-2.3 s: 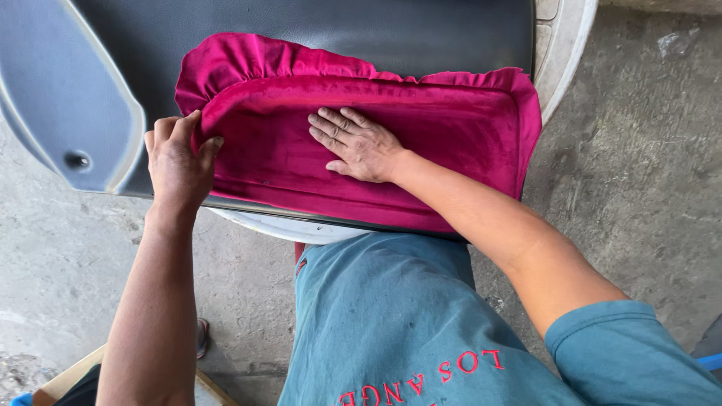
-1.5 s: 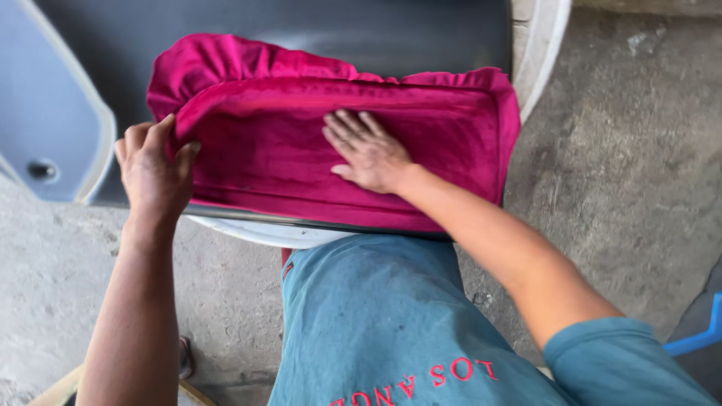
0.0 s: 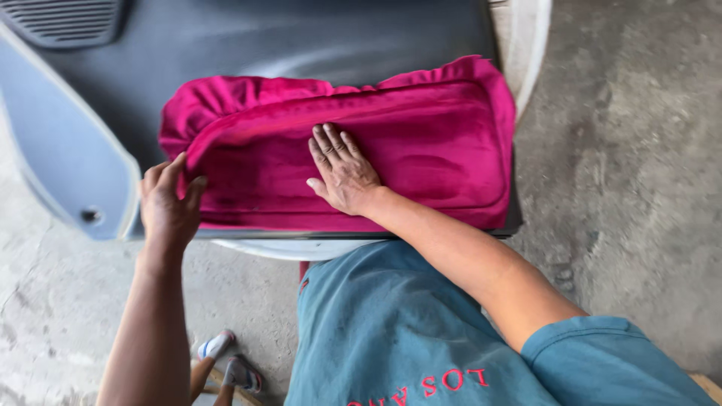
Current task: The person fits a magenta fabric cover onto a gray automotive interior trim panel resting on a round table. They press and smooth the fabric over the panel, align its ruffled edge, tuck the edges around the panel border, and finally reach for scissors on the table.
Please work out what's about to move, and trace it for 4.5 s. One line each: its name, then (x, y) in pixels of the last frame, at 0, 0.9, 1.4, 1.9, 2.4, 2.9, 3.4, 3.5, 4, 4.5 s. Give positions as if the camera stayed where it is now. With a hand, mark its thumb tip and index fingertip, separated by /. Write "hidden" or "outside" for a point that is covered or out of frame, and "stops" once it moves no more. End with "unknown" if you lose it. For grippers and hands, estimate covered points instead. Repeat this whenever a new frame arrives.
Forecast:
magenta fabric cover: (344, 152) (374, 134) (377, 137) (371, 121) (367, 120) (358, 122) (360, 126) (360, 127) (357, 130) (352, 127)
left hand: (201, 182)/(182, 156) (216, 158)/(199, 137) (244, 127)/(203, 109) (253, 131)/(214, 113) (249, 136)/(209, 114) (250, 142)/(210, 119) (247, 145)/(207, 121) stops
right hand: (310, 182)/(313, 139) (292, 178)/(281, 137) (275, 178)/(259, 141) (277, 174)/(269, 135) (300, 169)/(290, 132) (282, 174)/(272, 141) (314, 170)/(305, 139) (307, 172)/(298, 142) (297, 167)/(279, 142) (257, 120)/(213, 89)

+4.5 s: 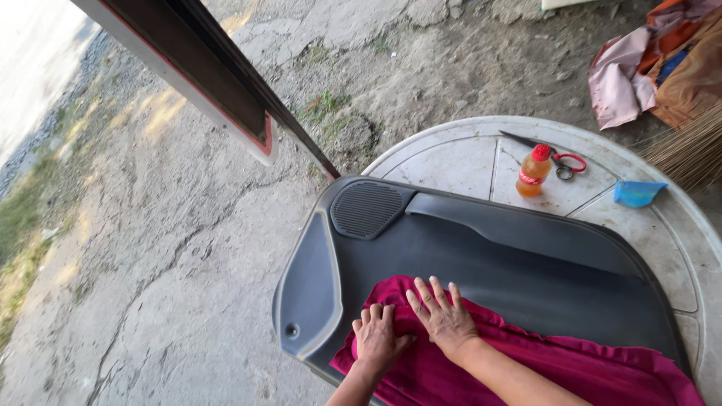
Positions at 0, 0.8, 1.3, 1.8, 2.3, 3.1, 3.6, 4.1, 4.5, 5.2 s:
magenta fabric cover: (508, 363) (510, 353) (503, 349) (499, 350) (505, 360) stops
right hand: (426, 321)/(408, 290) (451, 338)/(436, 290) (431, 339)/(418, 290) (416, 339)/(405, 293) (446, 339)/(434, 293) (454, 336)/(444, 294) (437, 336)/(431, 290) (440, 340)/(432, 292) (424, 335)/(420, 288) (442, 330)/(434, 286)

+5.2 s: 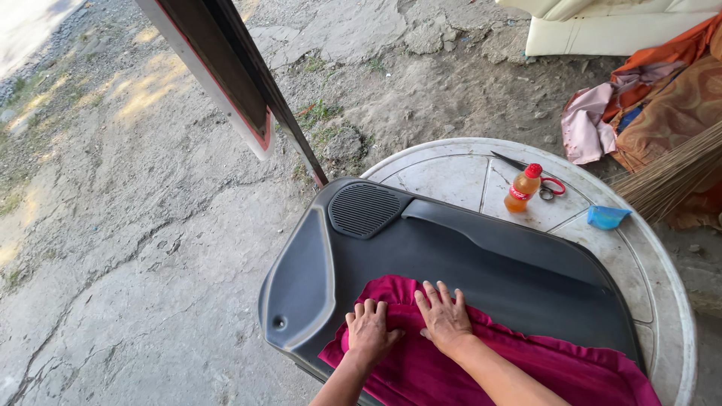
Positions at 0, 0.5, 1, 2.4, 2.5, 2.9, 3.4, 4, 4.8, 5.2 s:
magenta fabric cover: (479, 359) (479, 357) (480, 357) (473, 382) (466, 378) (473, 385) (484, 392) (485, 385) (483, 381) (478, 386)
left hand: (401, 335)/(385, 310) (399, 334)/(383, 308) (402, 333)/(383, 306) (395, 339)/(380, 305) (411, 379)/(403, 341) outside/(430, 371) outside/(456, 364) outside/(434, 393) outside/(422, 373) (435, 368)/(404, 340)
right hand: (423, 332)/(418, 290) (411, 335)/(411, 288) (448, 339)/(451, 295) outside/(640, 391) outside outside outside/(548, 403) outside/(463, 369) outside/(464, 371) outside

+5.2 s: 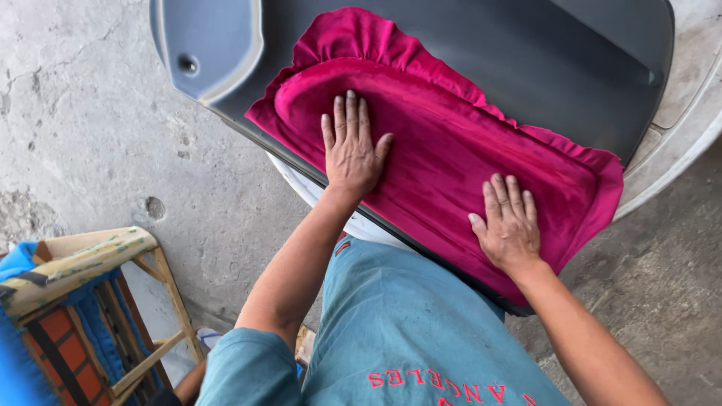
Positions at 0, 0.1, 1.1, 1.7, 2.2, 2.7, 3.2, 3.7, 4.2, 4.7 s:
magenta fabric cover: (434, 158) (435, 152) (427, 150) (444, 146) (439, 141) (404, 104) (398, 95) (403, 103) (400, 106) (396, 103)
left hand: (392, 135)/(361, 98) (384, 130)/(353, 97) (303, 131)/(273, 119) (366, 164)/(330, 161) (376, 167)/(341, 164) (366, 161)/(332, 158) (364, 159)/(331, 156) (364, 161)/(333, 157) stops
right hand: (472, 218)/(489, 184) (483, 225)/(503, 189) (477, 255)/(465, 228) (383, 174)/(378, 148) (323, 120)/(337, 109) (341, 126)/(347, 126) (333, 119)/(339, 117) (331, 123)/(336, 123) (336, 141)/(332, 136) (331, 139)/(326, 134)

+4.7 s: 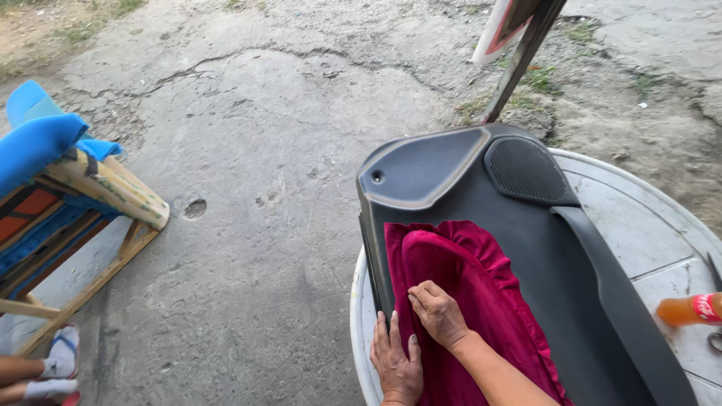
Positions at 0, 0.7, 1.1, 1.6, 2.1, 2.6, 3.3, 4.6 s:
magenta fabric cover: (472, 319) (463, 294) (462, 292) (463, 304) (465, 318) stops
left hand: (413, 338)/(393, 314) (413, 330)/(391, 304) (412, 326)/(390, 298) (409, 334)/(389, 307) stops

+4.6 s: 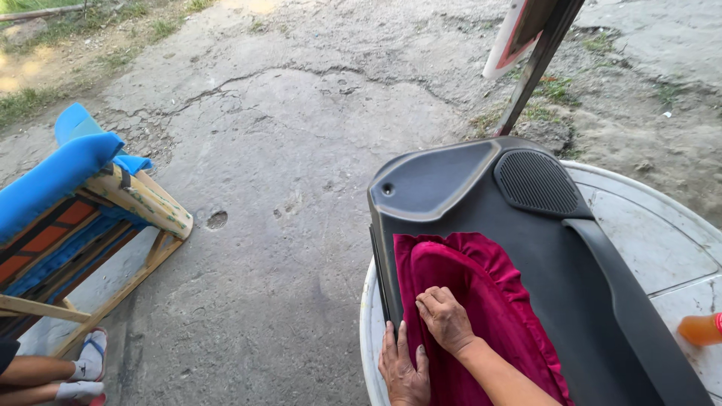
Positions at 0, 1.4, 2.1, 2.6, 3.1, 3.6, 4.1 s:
magenta fabric cover: (476, 327) (480, 324) (493, 390) (489, 382) (498, 379) stops
left hand: (421, 349)/(401, 321) (421, 347)/(402, 321) (427, 358)/(406, 329) (428, 361)/(407, 331) (431, 360)/(410, 330) stops
right hand: (420, 303)/(419, 298) (419, 311)/(421, 308) (427, 326)/(425, 320) (425, 311)/(430, 310) (427, 307)/(435, 308) (430, 311)/(436, 310) (431, 313)/(438, 311)

